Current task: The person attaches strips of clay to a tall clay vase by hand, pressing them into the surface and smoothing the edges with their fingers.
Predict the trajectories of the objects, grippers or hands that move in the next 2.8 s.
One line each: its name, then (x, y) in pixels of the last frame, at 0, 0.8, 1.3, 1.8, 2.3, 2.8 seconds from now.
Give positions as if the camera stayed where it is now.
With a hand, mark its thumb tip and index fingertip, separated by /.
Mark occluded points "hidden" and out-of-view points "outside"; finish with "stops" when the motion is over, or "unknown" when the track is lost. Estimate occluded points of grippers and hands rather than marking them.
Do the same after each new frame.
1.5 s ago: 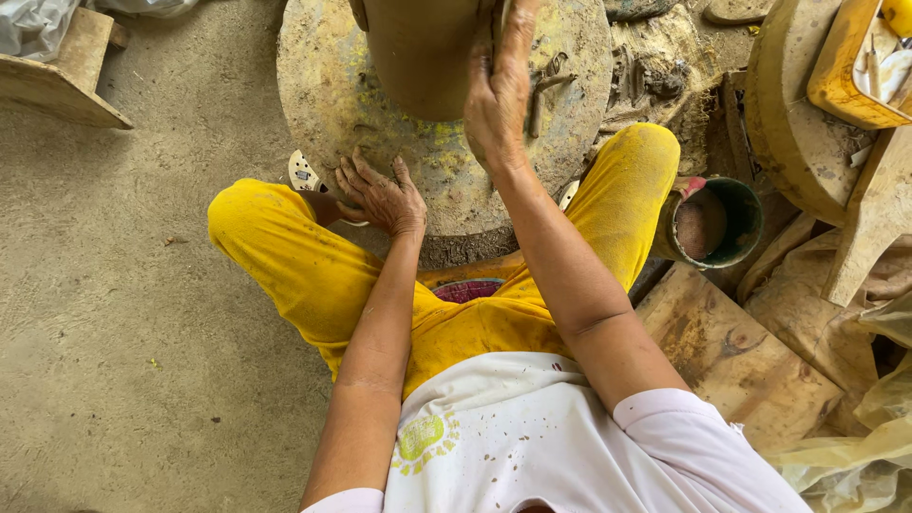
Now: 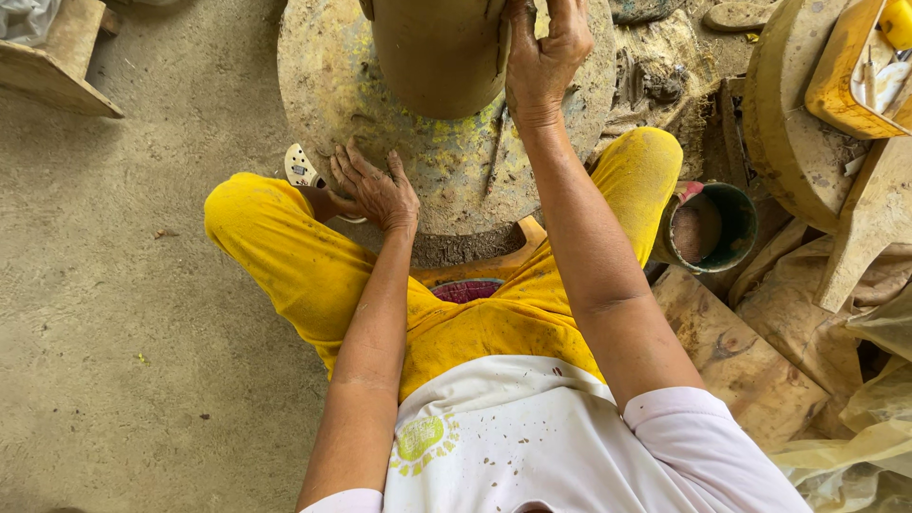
right hand: outside (509, 26)/(519, 10) (499, 53)/(509, 40) (497, 75)/(519, 50) (481, 50)/outside (467, 79)/(515, 38)

